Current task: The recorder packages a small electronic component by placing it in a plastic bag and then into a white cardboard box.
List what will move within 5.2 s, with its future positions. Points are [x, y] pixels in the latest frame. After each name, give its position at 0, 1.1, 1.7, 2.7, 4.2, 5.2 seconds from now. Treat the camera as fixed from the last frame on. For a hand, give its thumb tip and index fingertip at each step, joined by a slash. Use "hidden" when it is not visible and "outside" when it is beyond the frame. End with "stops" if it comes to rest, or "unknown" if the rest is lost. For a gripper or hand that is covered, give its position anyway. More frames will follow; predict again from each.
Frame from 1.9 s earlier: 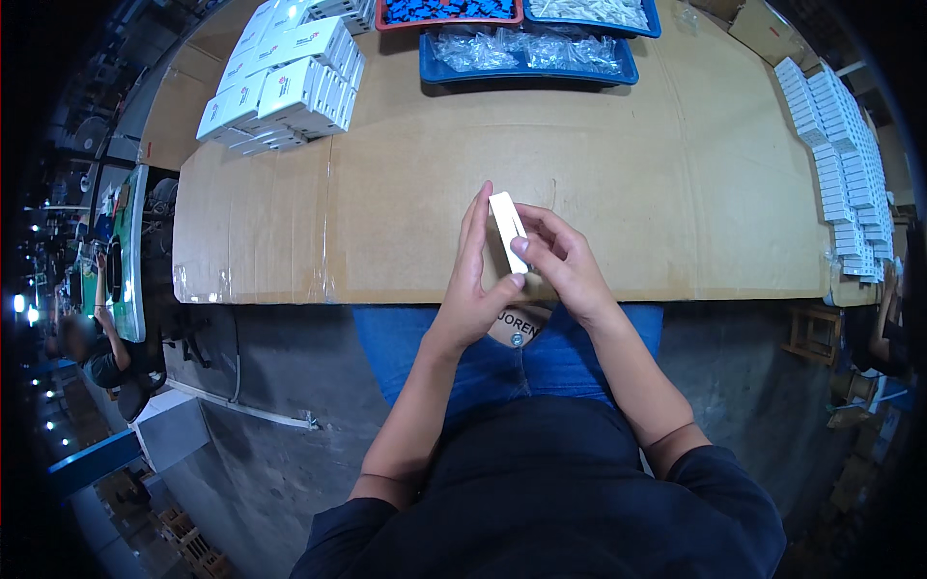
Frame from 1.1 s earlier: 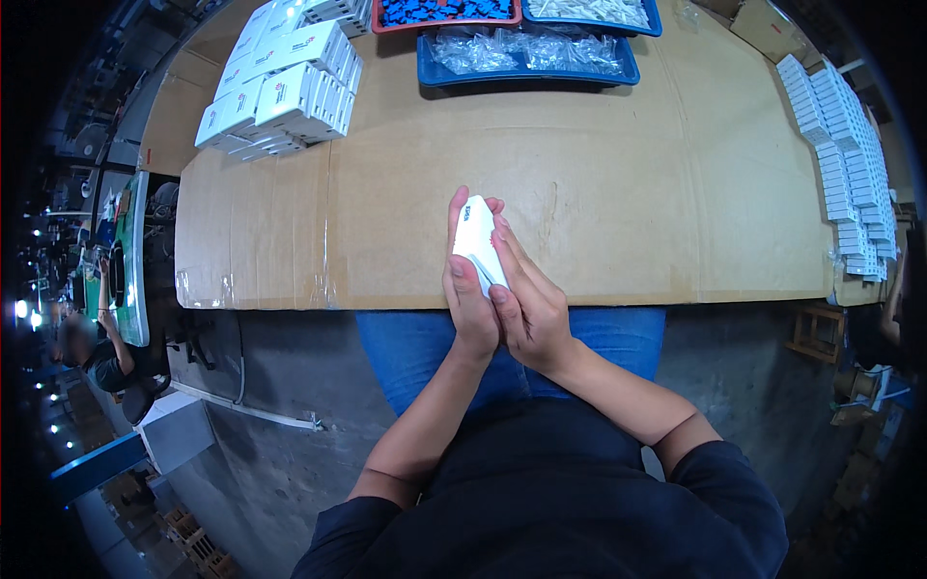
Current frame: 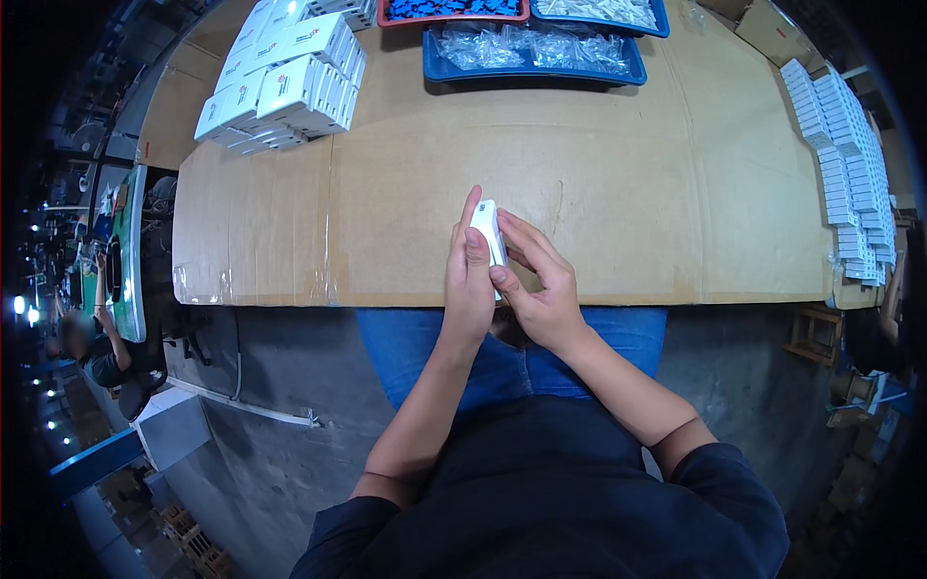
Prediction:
white plastic socket box base: [482, 246] [482, 261] [500, 251] [487, 267] [520, 244] [489, 233]
white square socket box cover: [494, 246] [498, 261] [513, 252] [500, 268] [538, 240] [499, 227]
left hand: [467, 225]/[481, 194] [438, 271]/[477, 193] [506, 270]/[485, 199] [488, 295]/[476, 224] [496, 235]/[532, 217] [493, 224]/[487, 201]
right hand: [491, 270]/[500, 222] [528, 232]/[493, 238] [525, 231]/[504, 227] [504, 272]/[488, 236] [548, 280]/[529, 204] [516, 264]/[512, 225]

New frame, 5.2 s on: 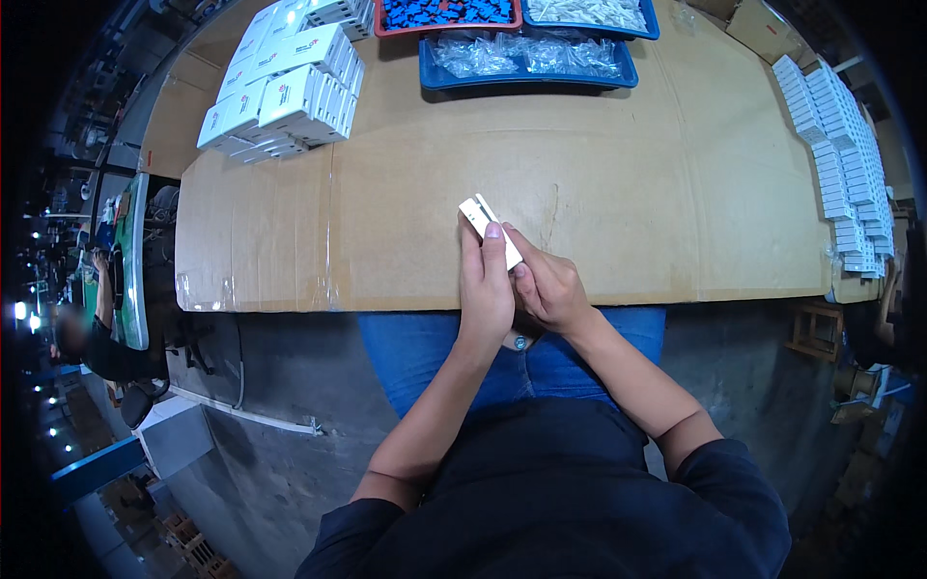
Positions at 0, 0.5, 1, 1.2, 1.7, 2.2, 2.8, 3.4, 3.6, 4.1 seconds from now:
white plastic socket box base: [487, 236] [483, 242] [489, 240] [499, 240] [479, 240] [476, 250] [476, 243] [482, 262] [481, 267] [480, 245]
white square socket box cover: [497, 230] [494, 236] [499, 237] [509, 233] [487, 236] [486, 244] [489, 246] [492, 260] [493, 267] [493, 242]
left hand: [490, 227]/[485, 205] [484, 234]/[494, 219] [495, 249]/[472, 196] [516, 275]/[477, 184] [455, 240]/[468, 191] [457, 259]/[471, 200] [473, 269]/[450, 196] [482, 282]/[472, 219] [478, 290]/[472, 223] [482, 278]/[455, 202]
right hand: [514, 265]/[509, 228] [511, 269]/[506, 232] [519, 245]/[505, 224] [520, 236]/[503, 227] [493, 274]/[496, 224] [502, 281]/[499, 232] [507, 243]/[493, 227] [488, 271]/[487, 233] [490, 277]/[487, 237] [509, 249]/[492, 229]

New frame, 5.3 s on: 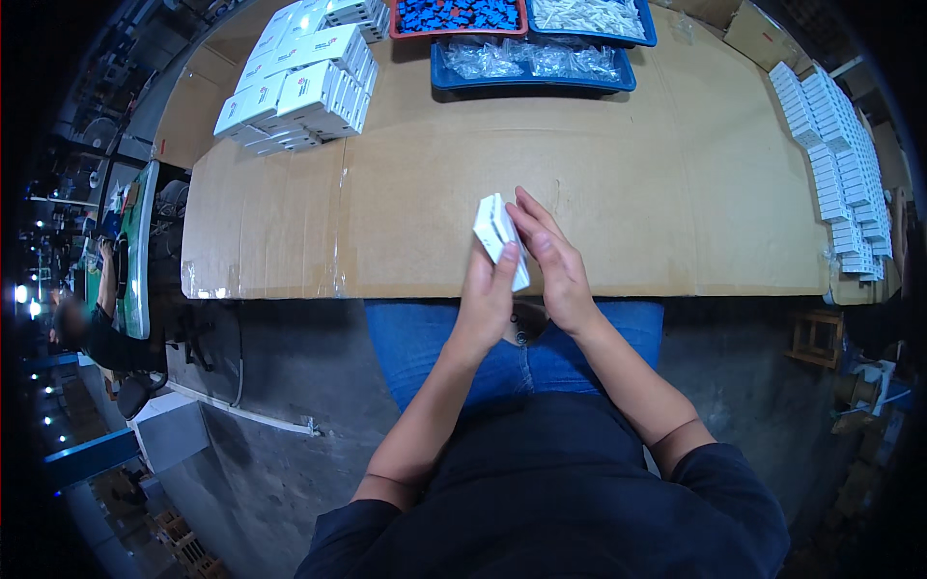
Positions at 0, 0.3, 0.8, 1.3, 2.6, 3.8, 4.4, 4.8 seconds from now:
white plastic socket box base: [495, 243] [473, 247] [476, 244] [485, 228] [495, 240] [465, 250] [487, 245] [483, 254]
white square socket box cover: [508, 237] [484, 243] [488, 240] [497, 225] [505, 236] [475, 244] [496, 243] [494, 253]
left hand: [504, 240]/[502, 214] [458, 231]/[488, 225] [468, 229]/[483, 223] [487, 220]/[498, 215] [483, 225]/[474, 188] [429, 246]/[451, 194] [509, 258]/[473, 198] [484, 269]/[474, 215]
right hand: [527, 243]/[513, 206] [505, 276]/[497, 230] [504, 275]/[499, 228] [510, 259]/[508, 219] [506, 257]/[511, 206] [497, 267]/[490, 229] [494, 242]/[488, 219] [492, 259]/[486, 225]

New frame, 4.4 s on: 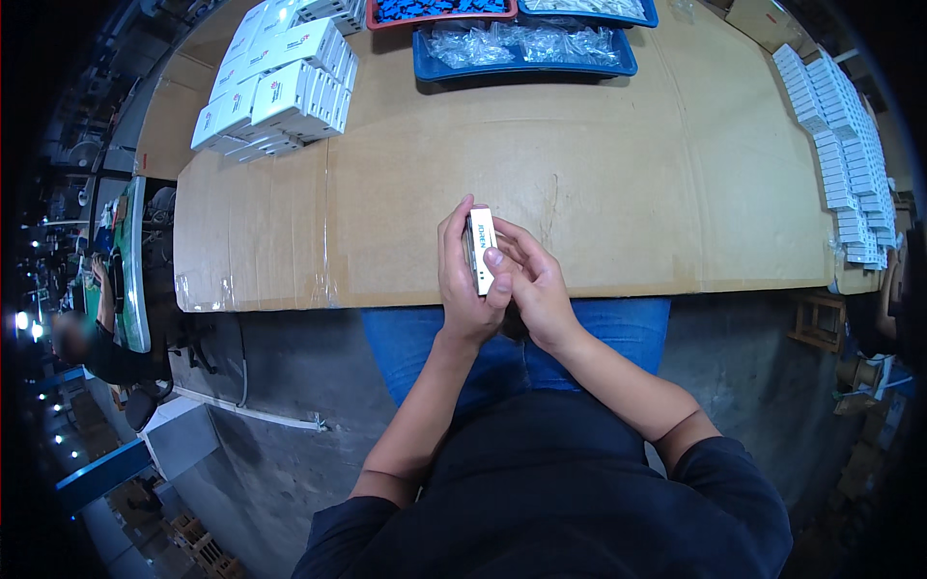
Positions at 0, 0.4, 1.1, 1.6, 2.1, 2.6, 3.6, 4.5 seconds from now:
white plastic socket box base: [481, 252] [478, 262] [479, 263] [502, 277] [507, 274] [474, 235] [482, 183] [483, 182]
white square socket box cover: [491, 250] [489, 262] [488, 259] [525, 273] [533, 267] [580, 197] [559, 180] [559, 180]
left hand: [505, 268]/[464, 201] [479, 283]/[466, 219] [435, 234]/[491, 211] [463, 237]/[524, 230] [468, 234]/[525, 235] [436, 229]/[463, 201] [512, 237]/[500, 195] [504, 284]/[498, 254]
right hand: [489, 250]/[482, 221] [487, 267]/[480, 229] [492, 302]/[492, 220] [508, 313]/[508, 232] [514, 307]/[512, 230] [575, 220]/[591, 202] [552, 142]/[551, 131] [523, 36]/[527, 34]

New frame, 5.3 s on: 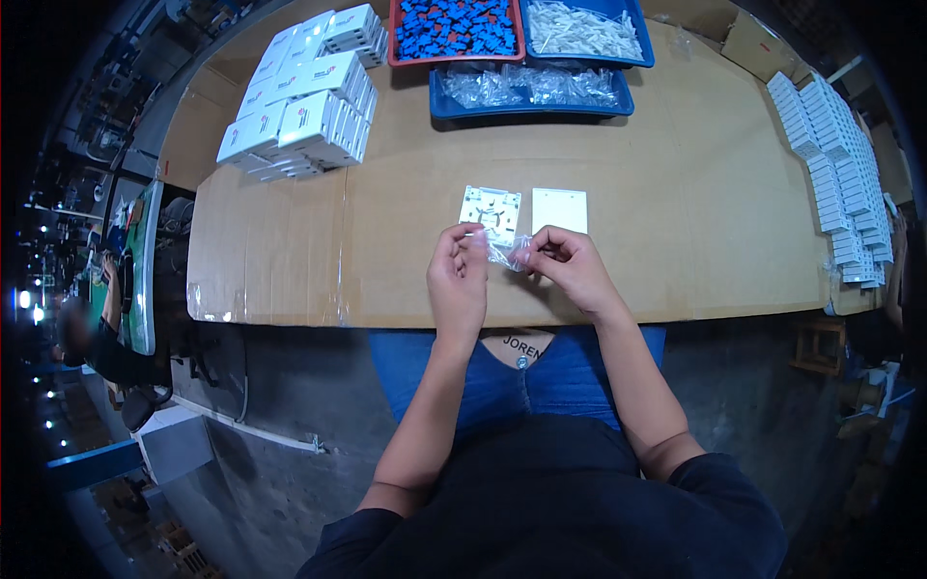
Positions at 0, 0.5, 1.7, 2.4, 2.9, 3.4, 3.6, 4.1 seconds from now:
small clear plastic bag: [503, 253] [499, 257] [503, 265] [501, 272] [494, 276] [513, 296] [517, 292] [520, 298]
left hand: [484, 234]/[483, 233] [478, 242]/[487, 245] [492, 255]/[503, 257] [492, 262]/[470, 235] [515, 282]/[506, 253] [508, 272]/[532, 277] stops
right hand: [522, 256]/[525, 257] [525, 256]/[519, 251] [519, 261]/[517, 261] [518, 264]/[514, 260] [520, 262]/[517, 257] [527, 248]/[502, 250] [527, 247]/[501, 252] [515, 260]/[498, 280]

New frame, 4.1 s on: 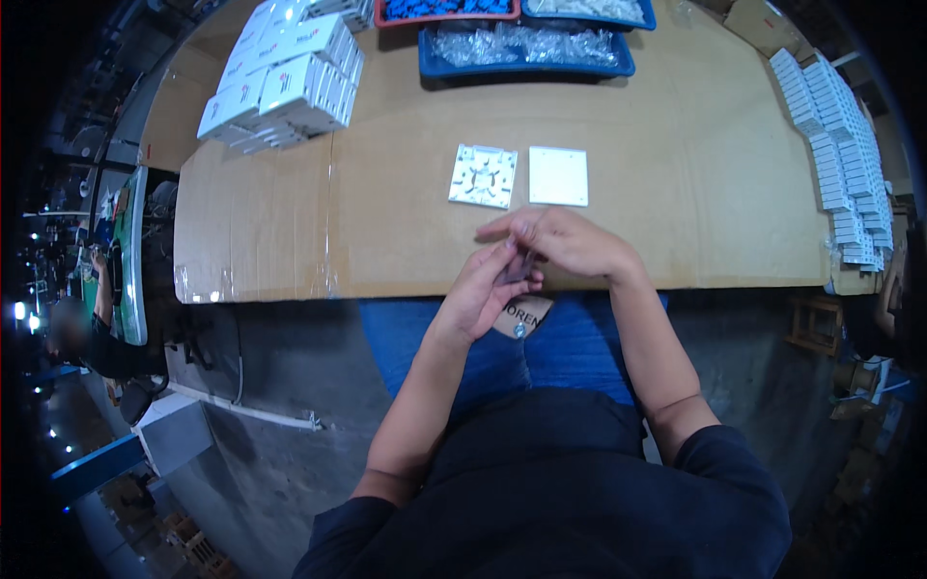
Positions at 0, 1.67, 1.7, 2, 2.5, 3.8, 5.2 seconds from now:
small clear plastic bag: [519, 263] [532, 288] [532, 287] [533, 282] [502, 229] [516, 268] [539, 273]
small metal screws: hidden outside outside outside [606, 135] hidden hidden
left hand: [505, 239]/[531, 246] [526, 267]/[556, 267] unknown
right hand: [513, 222]/[495, 244] outside outside outside [591, 133]/[584, 127] [517, 243]/[511, 250] outside

